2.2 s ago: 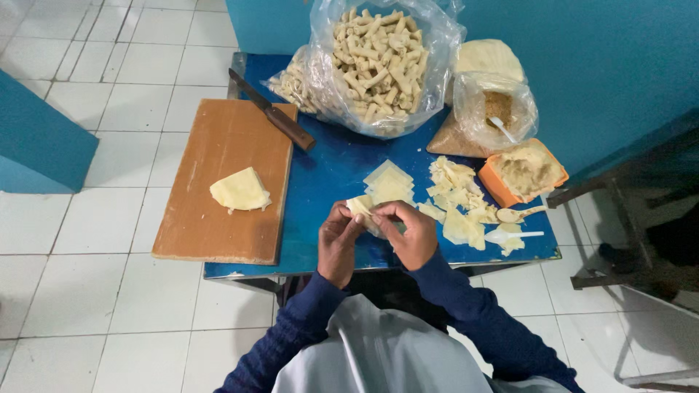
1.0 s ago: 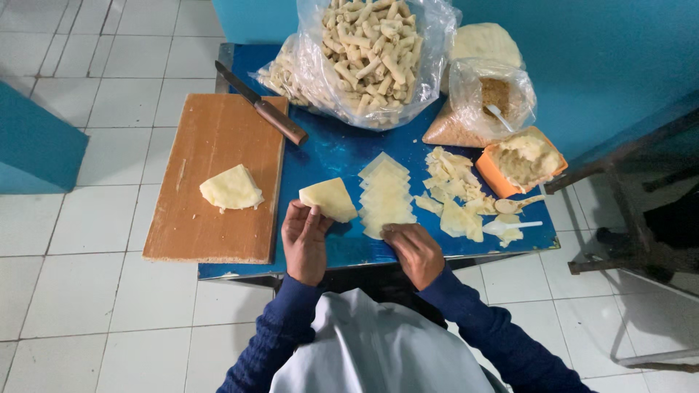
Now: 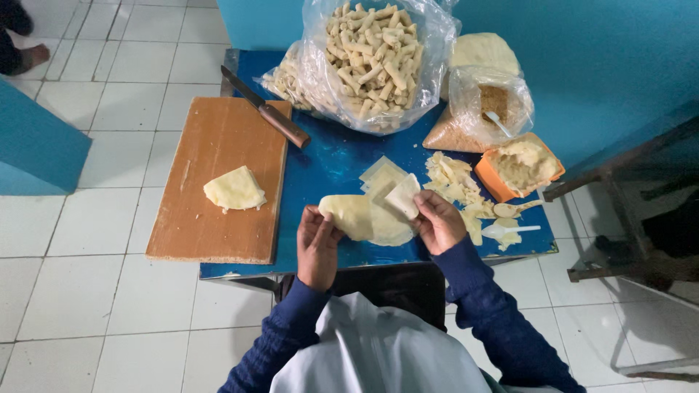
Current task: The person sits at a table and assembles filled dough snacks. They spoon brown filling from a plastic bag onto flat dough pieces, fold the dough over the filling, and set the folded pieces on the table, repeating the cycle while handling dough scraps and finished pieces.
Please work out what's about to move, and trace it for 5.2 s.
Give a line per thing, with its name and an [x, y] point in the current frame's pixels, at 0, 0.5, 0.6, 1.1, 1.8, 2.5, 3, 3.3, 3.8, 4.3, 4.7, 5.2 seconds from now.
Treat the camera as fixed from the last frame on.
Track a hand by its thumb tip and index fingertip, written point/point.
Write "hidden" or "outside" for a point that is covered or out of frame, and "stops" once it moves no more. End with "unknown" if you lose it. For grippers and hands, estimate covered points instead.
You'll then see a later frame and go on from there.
small stack of dough wrappers: [347, 214] [310, 212] stops
thin dough wrapper: [403, 196] [388, 230] [388, 230] [388, 231] [390, 236] stops
left hand: [326, 213]/[327, 214] [312, 221]/[292, 190] [317, 224]/[305, 195] [377, 268]/[379, 240] [379, 272]/[381, 241] [379, 274]/[381, 244] [379, 275]/[381, 244] [378, 274]/[381, 245] [377, 275]/[379, 245] [376, 275]/[378, 246] [379, 274]/[377, 242] [383, 272]/[379, 237]
right hand: [421, 198]/[419, 198] [393, 246]/[387, 238] [391, 249]/[386, 241] [393, 257]/[387, 246] [547, 181]/[520, 169] [557, 203]/[544, 182] [544, 203]/[544, 176] [538, 192]/[539, 181] [539, 188]/[533, 184] [546, 205]/[530, 187] [492, 223]/[460, 205] [421, 234]/[392, 217]

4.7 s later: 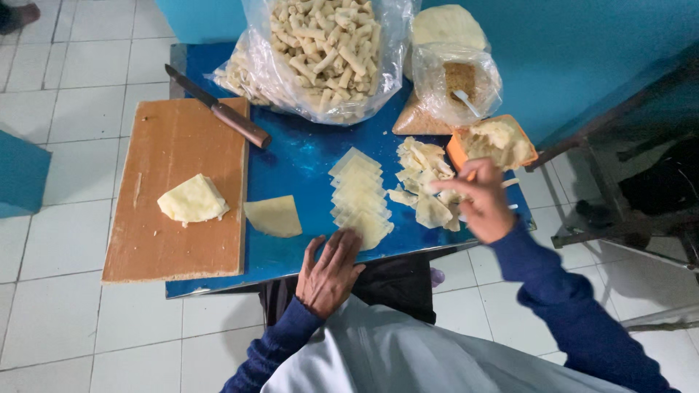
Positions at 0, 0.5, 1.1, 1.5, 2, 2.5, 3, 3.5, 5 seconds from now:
left hand: [362, 266]/[357, 234] [366, 264]/[358, 229] [371, 257]/[359, 238] [373, 259]/[356, 235] [369, 232]/[355, 195] [367, 224]/[351, 193] [368, 220]/[351, 201] stops
right hand: [472, 203]/[438, 189] [401, 221]/[370, 207] [400, 226]/[363, 212] [398, 212]/[367, 189] [395, 194]/[357, 177] [404, 197]/[369, 182] [397, 178]/[357, 165] [386, 169]/[347, 152] [387, 161]/[353, 150]

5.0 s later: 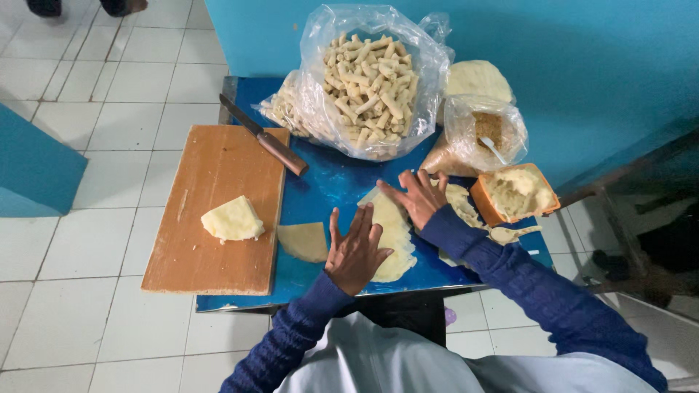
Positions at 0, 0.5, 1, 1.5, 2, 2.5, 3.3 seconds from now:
white plastic spoon: [493, 148] [493, 148] [491, 147] [494, 142] [505, 140] [432, 237] [406, 264]
left hand: [390, 252]/[374, 231] [386, 250]/[371, 228] [377, 247]/[368, 228] [368, 270]/[354, 259] [365, 271]/[354, 265] [363, 268]/[356, 265] [367, 267]/[361, 270]
right hand: [409, 196]/[377, 182] [426, 207]/[394, 191] [496, 159]/[498, 151] [503, 141]/[498, 137] [524, 148]/[522, 141] [459, 243]/[453, 236] [445, 270]/[428, 264]

